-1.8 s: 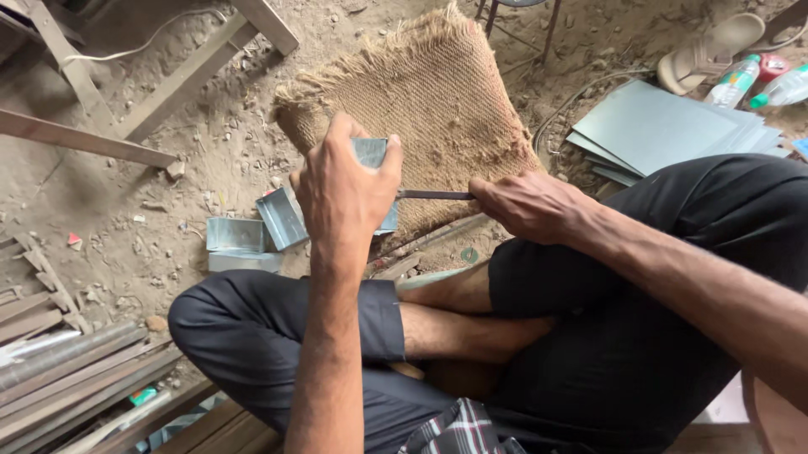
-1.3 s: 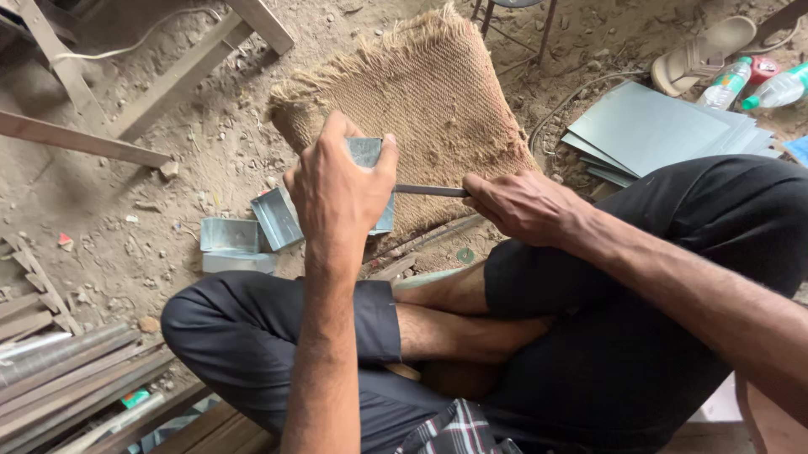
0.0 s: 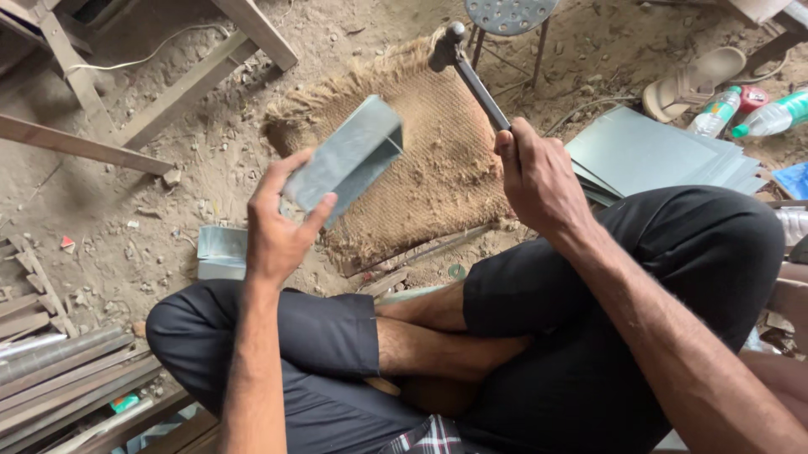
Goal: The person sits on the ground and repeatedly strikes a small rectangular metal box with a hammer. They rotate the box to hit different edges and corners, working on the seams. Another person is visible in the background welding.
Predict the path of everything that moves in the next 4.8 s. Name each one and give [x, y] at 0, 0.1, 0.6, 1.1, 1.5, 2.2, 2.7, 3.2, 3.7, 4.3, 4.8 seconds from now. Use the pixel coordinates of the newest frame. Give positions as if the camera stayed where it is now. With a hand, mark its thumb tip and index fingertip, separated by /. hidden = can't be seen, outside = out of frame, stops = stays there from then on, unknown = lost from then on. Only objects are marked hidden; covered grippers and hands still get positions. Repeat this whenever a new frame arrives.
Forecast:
rectangular sheet-metal box: [345, 161] [344, 167] [363, 178] [381, 163] [335, 154] [326, 163] [318, 160] [331, 150] [334, 149] [333, 151] [331, 160]
ball-peen hammer: [481, 95] [483, 92] [467, 101] [460, 129] [459, 132] [463, 138] [448, 145] [410, 169] [423, 165] [433, 157] [458, 174]
left hand: [332, 197]/[307, 153] [327, 203]/[308, 162] [381, 172]/[349, 134] [403, 205]/[345, 122] [370, 191]/[304, 132] [343, 189]/[303, 133] [367, 180]/[278, 141] [380, 178]/[284, 129] [382, 179]/[288, 130] [384, 182]/[289, 132] [384, 188]/[282, 137]
right hand: [498, 131]/[510, 153] [503, 129]/[510, 153] [489, 136]/[503, 160] [477, 152]/[494, 168] [476, 157]/[490, 168] [477, 163]/[497, 174] [463, 166]/[478, 177] [412, 219]/[420, 210] [418, 222]/[436, 223] [420, 216]/[434, 222] [461, 215]/[457, 228]

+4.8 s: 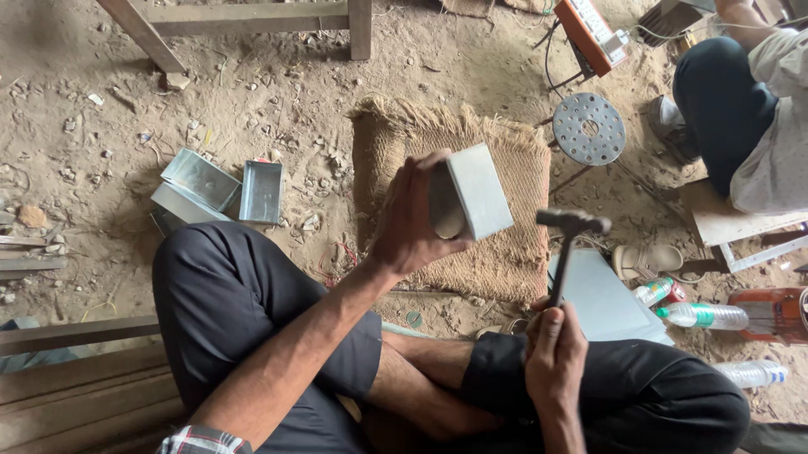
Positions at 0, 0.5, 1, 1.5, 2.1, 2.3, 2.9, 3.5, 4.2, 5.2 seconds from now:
rectangular sheet-metal box: [465, 197] [457, 191] [440, 192] [427, 229] [432, 230] [433, 229] [412, 233] [416, 241] [416, 239] [430, 239]
ball-peen hammer: [561, 269] [550, 263] [564, 265] [570, 287] [725, 420] [605, 325] [508, 304] [504, 313] [502, 297] [677, 338]
left hand: [484, 244]/[445, 154] [482, 221]/[469, 189] [481, 241]/[472, 173] [462, 243]/[440, 217] [461, 241]/[443, 219] [458, 243]/[438, 223] [447, 247]/[430, 219] [453, 255]/[432, 229] [444, 251]/[426, 228] [442, 252]/[426, 222]
right hand: [551, 303]/[529, 309] [547, 300]/[525, 307] [553, 301]/[534, 303] [558, 328]/[550, 324] [544, 324]/[542, 323] [521, 327]/[524, 327] [505, 338]/[512, 336] [506, 351]/[512, 335] [502, 342]/[510, 307] [535, 339]/[549, 300]

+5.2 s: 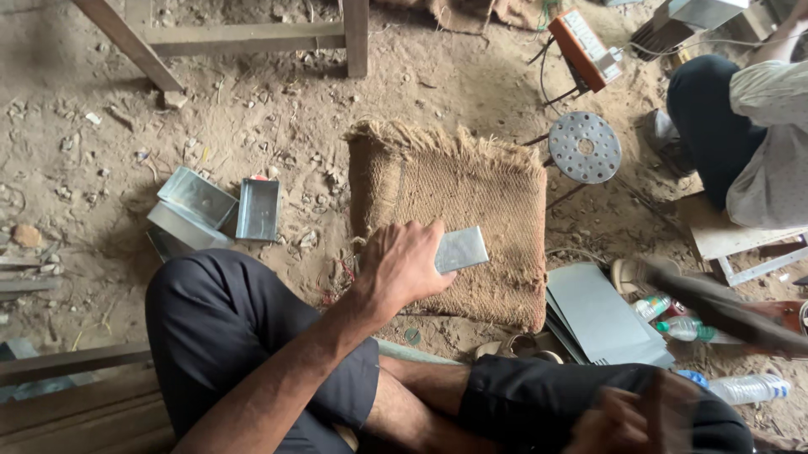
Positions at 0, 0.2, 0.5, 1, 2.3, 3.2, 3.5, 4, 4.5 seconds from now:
rectangular sheet-metal box: [429, 256] [430, 254] [426, 257] [429, 254] [427, 257] [414, 254] [425, 261] [458, 253] [477, 214]
ball-peen hammer: [682, 366] [751, 424] [544, 324] [746, 448] [659, 347] [492, 294] [500, 291] [502, 291] [586, 302]
left hand: [442, 270]/[425, 238] [441, 271]/[427, 237] [438, 270]/[423, 238] [439, 270]/[424, 242] [438, 274]/[425, 249] [433, 276]/[416, 250] [441, 274]/[423, 259] [462, 281]/[450, 249] [481, 251]/[475, 241]
right hand: [537, 362]/[551, 323] [532, 360]/[545, 321] [538, 364]/[550, 321] [517, 364]/[526, 322] [548, 350]/[570, 303] [485, 349]/[506, 301] [492, 343]/[512, 292] [495, 343]/[511, 291] [574, 351]/[601, 308]

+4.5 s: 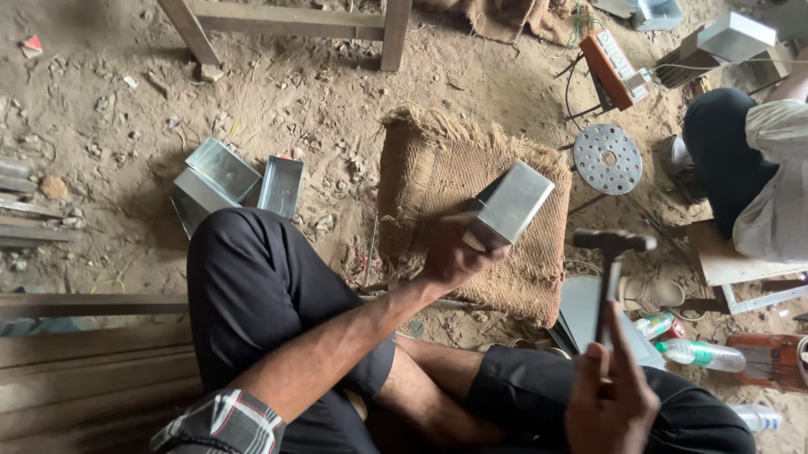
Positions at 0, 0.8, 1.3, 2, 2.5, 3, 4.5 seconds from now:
rectangular sheet-metal box: [505, 208] [511, 209] [513, 209] [457, 234] stops
ball-peen hammer: [607, 298] [600, 299] [589, 263] [600, 307] [548, 270] [593, 295] [524, 246]
left hand: [506, 243]/[500, 234] [506, 246]/[500, 239] [508, 247]/[501, 239] [474, 246]/[466, 206] [472, 248]/[461, 216] [472, 248]/[461, 216] [469, 252]/[451, 237]
right hand: [592, 343]/[622, 304] [614, 370]/[627, 320] [588, 334]/[598, 293] [596, 354]/[614, 317] [544, 319]/[549, 292] [554, 314]/[572, 296] [543, 292]/[561, 249]

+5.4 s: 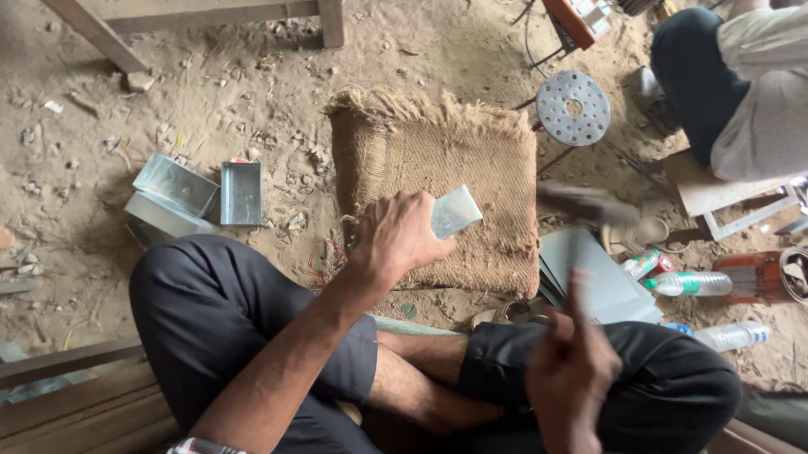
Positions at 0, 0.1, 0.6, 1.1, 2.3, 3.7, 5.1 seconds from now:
rectangular sheet-metal box: [424, 223] [417, 227] [420, 225] [422, 229] [358, 161] [424, 176] [447, 188]
ball-peen hammer: [577, 265] [513, 259] [559, 271] [546, 240] [486, 213] [522, 238] [550, 285]
left hand: [440, 238]/[420, 220] [439, 239]/[422, 215] [440, 242]/[421, 225] [441, 245]/[422, 226] [379, 161]/[369, 151] [445, 226]/[397, 163] [466, 234]/[414, 173]
right hand: [544, 305]/[566, 271] [520, 303]/[533, 260] [541, 310]/[566, 268] [535, 283]/[555, 239] [490, 265]/[489, 224] [520, 283]/[530, 246] [548, 334]/[562, 296]

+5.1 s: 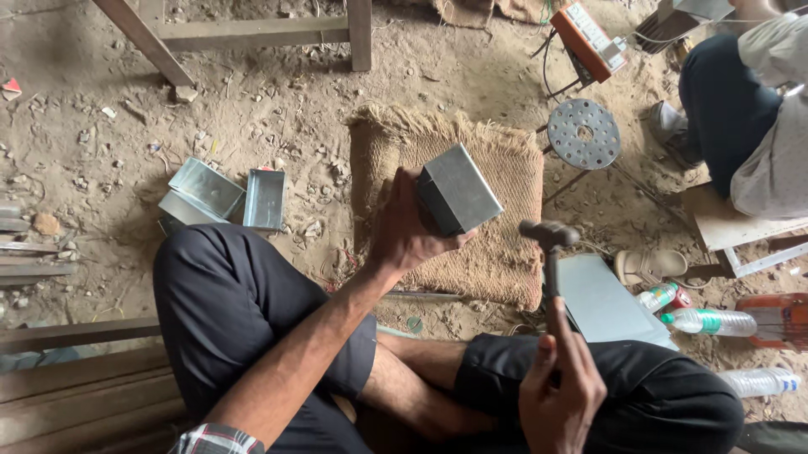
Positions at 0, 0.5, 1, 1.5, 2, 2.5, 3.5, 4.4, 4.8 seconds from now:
rectangular sheet-metal box: [457, 192] [455, 189] [460, 188] [463, 189] [464, 188] [472, 184] [462, 187] [432, 167] [410, 160]
ball-peen hammer: [553, 286] [528, 261] [562, 282] [537, 276] [505, 247] [495, 187] [521, 261] [576, 253] [582, 254]
left hand: [473, 235]/[426, 177] [475, 235]/[427, 173] [474, 237]/[429, 176] [477, 238]/[430, 178] [476, 234]/[431, 177] [482, 229]/[432, 176] [481, 226]/[436, 172] [453, 199]/[413, 162] [421, 172]/[404, 162]
right hand: [550, 334]/[564, 297] [535, 327]/[536, 276] [566, 330]/[575, 292] [541, 329]/[548, 286] [529, 314]/[522, 262] [521, 265]/[511, 202] [548, 334]/[538, 283] [568, 299]/[589, 266] [573, 298]/[593, 267]

